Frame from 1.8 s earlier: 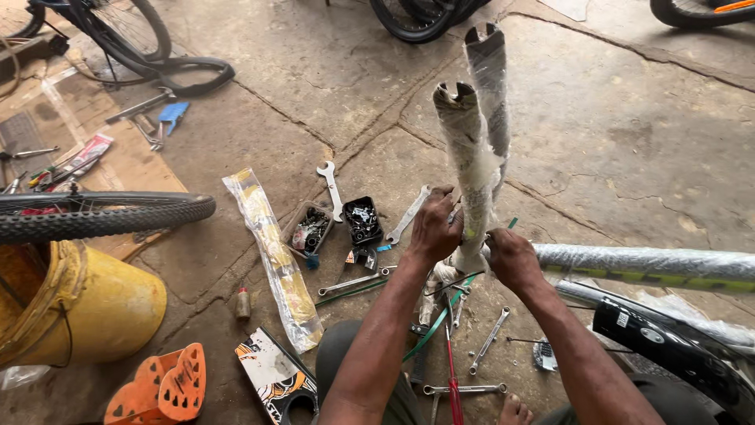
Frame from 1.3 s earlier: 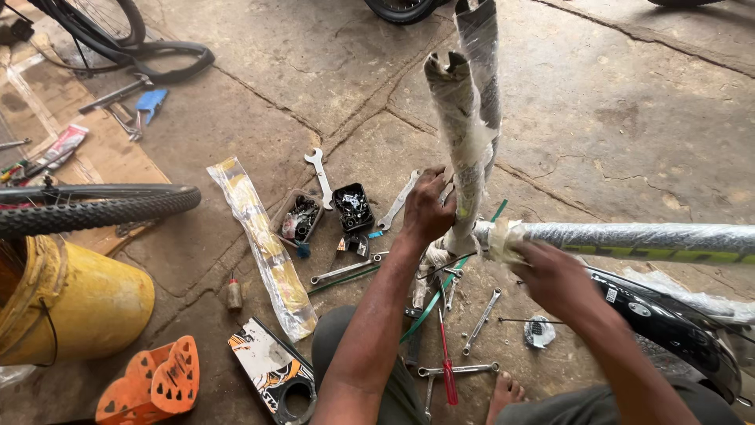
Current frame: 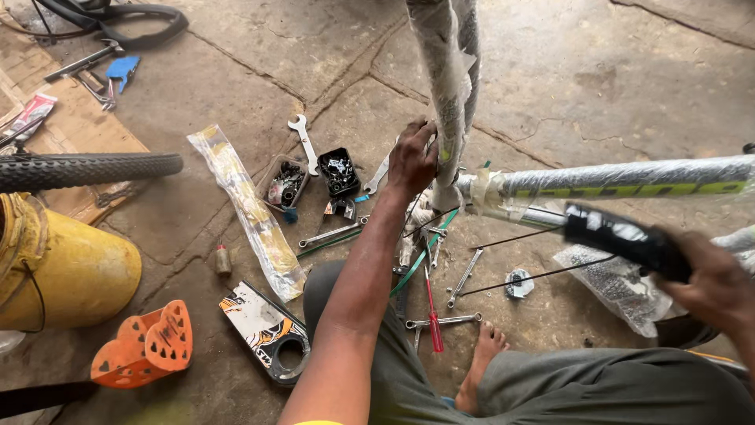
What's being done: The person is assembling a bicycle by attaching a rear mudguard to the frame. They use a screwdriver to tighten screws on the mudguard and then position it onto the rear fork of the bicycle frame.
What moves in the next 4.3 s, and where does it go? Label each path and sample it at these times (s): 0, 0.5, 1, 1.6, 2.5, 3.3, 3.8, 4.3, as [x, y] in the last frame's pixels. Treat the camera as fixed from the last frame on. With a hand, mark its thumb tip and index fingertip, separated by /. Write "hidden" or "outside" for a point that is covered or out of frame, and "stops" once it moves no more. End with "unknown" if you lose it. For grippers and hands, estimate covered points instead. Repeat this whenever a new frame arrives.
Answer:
black bicycle mudguard: [643, 246] [641, 232] [638, 219] [670, 174] [636, 111] [631, 139] [631, 130] [653, 168]
left hand: [435, 142]/[433, 126] [437, 137]/[436, 123] [428, 135]/[431, 123] [432, 139]/[436, 147] [436, 137]/[435, 123] [425, 136]/[428, 133] [425, 139]/[427, 138] [406, 144]/[405, 146]

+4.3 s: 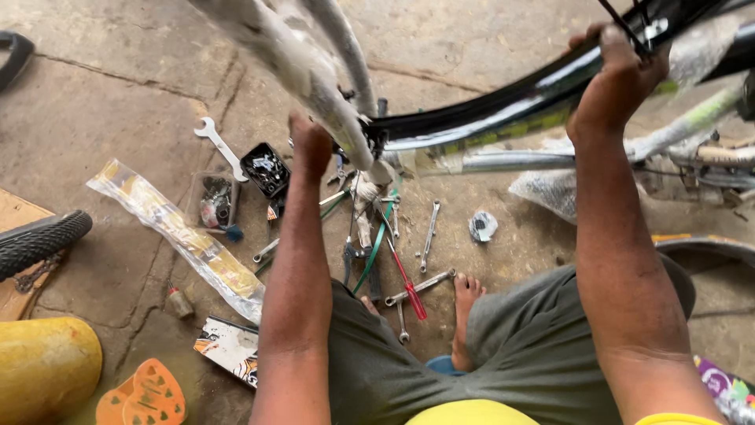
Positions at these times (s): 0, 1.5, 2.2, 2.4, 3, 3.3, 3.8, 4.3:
black bicycle mudguard: [554, 85] [461, 73] stops
left hand: [314, 119]/[314, 122] [337, 87]/[335, 79] [336, 81]/[327, 67] [337, 82]/[331, 68] [334, 83]/[329, 74] [340, 88]/[337, 80] [335, 93]/[333, 79] [332, 98]/[333, 78]
right hand: [608, 31]/outside [449, 230]/[451, 229] [423, 221]/[431, 224] [394, 187]/[394, 188] [407, 136]/[412, 129] [404, 138]/[408, 125] [388, 143]/[391, 131] [396, 138]/[399, 126]

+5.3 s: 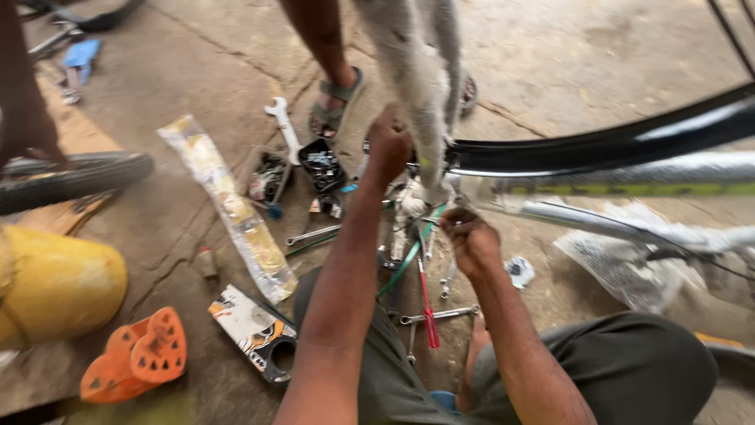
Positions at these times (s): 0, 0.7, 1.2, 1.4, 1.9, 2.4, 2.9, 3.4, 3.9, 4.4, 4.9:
left hand: [409, 129]/[414, 111] [405, 127]/[410, 109] [420, 117]/[417, 103] [419, 118]/[417, 103] [417, 120]/[415, 105] [416, 122]/[417, 105] [420, 121]/[418, 105] [420, 122]/[419, 106] [416, 124]/[415, 106] [403, 133]/[410, 113] [410, 134]/[412, 122]
right hand: [458, 222]/[457, 214] [470, 220]/[461, 214] [462, 177]/[469, 165] [463, 184]/[475, 162] [457, 172]/[455, 162] [454, 173]/[454, 168] [457, 178]/[449, 175] [449, 166]/[450, 169] [455, 168]/[451, 181] [452, 179]/[451, 181] [447, 187]/[442, 184]

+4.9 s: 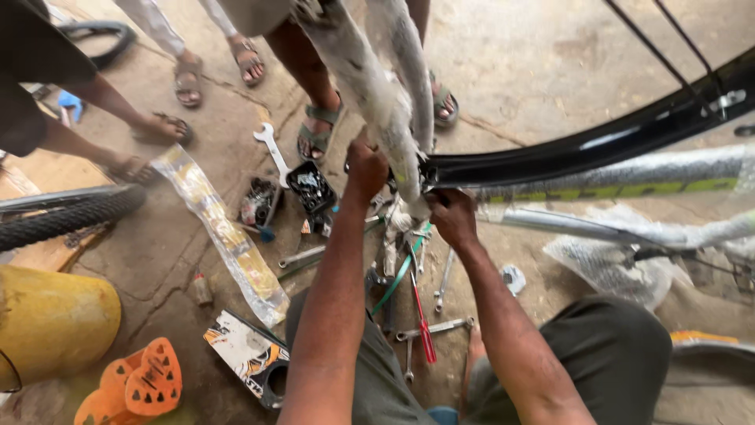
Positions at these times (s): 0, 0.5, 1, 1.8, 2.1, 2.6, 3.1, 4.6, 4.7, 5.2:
left hand: [389, 146]/[391, 134] [392, 145]/[394, 136] [394, 148]/[397, 136] [390, 153]/[391, 142] [387, 152]/[388, 143] [382, 147]/[387, 137] [379, 156]/[384, 149] [386, 152]/[391, 138] stops
right hand: [431, 195]/[426, 192] [438, 190]/[438, 184] [437, 192]/[433, 187] [439, 182]/[438, 178] [438, 192]/[428, 185] [439, 192]/[428, 180] [436, 189]/[431, 189] [437, 179]/[431, 174] [434, 183]/[433, 178] [431, 191]/[424, 193]

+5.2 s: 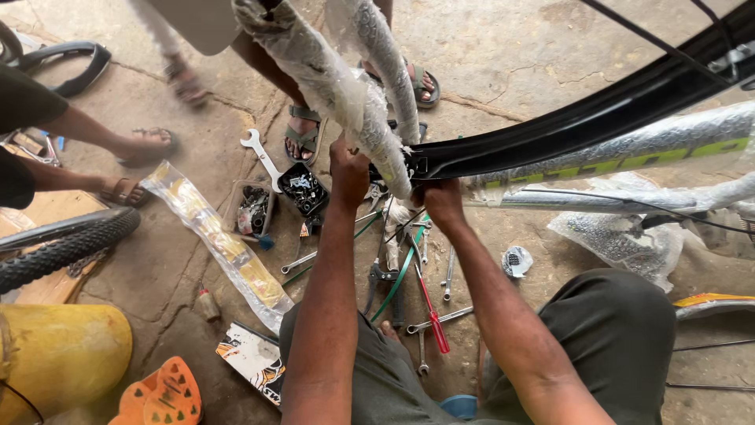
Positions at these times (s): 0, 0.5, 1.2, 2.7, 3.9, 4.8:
left hand: [370, 148]/[374, 136] [369, 145]/[373, 133] [361, 147]/[368, 149] [367, 134]/[377, 125] [379, 133]/[386, 128] [373, 131]/[379, 130]
right hand: [422, 184]/[414, 186] [423, 182]/[412, 180] [426, 178]/[418, 169] [432, 181]/[427, 174] [468, 195]/[491, 173] [452, 184]/[444, 194]

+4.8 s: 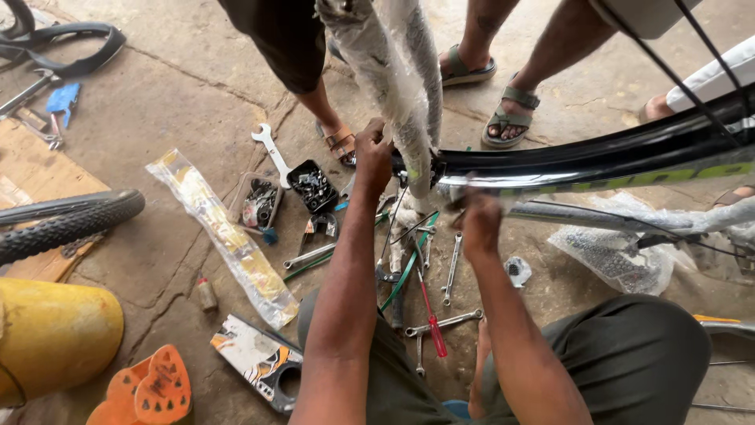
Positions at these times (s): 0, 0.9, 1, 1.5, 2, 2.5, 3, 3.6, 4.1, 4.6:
black bicycle mudguard: [602, 162] [555, 167] [546, 168] stops
small open-ended steel wrench: [428, 250] [428, 250] [428, 250] [428, 250] [423, 256] [419, 262] [298, 246] [196, 164] [200, 194] [443, 209]
left hand: [395, 129]/[401, 129] [404, 134]/[406, 113] [406, 134]/[410, 118] [404, 127]/[401, 132] [401, 138]/[402, 135] [399, 130]/[401, 118] [400, 125]/[403, 110] [383, 142]/[389, 120] [396, 131]/[398, 112] [399, 132]/[399, 131]
right hand: [469, 187]/[458, 196] [443, 190]/[442, 168] [439, 228]/[442, 214] [434, 272]/[431, 262] [431, 254]/[429, 243] [424, 277]/[425, 277] [402, 236]/[372, 209] [275, 178]/[262, 141] [356, 210]/[355, 182] [445, 220]/[445, 200]

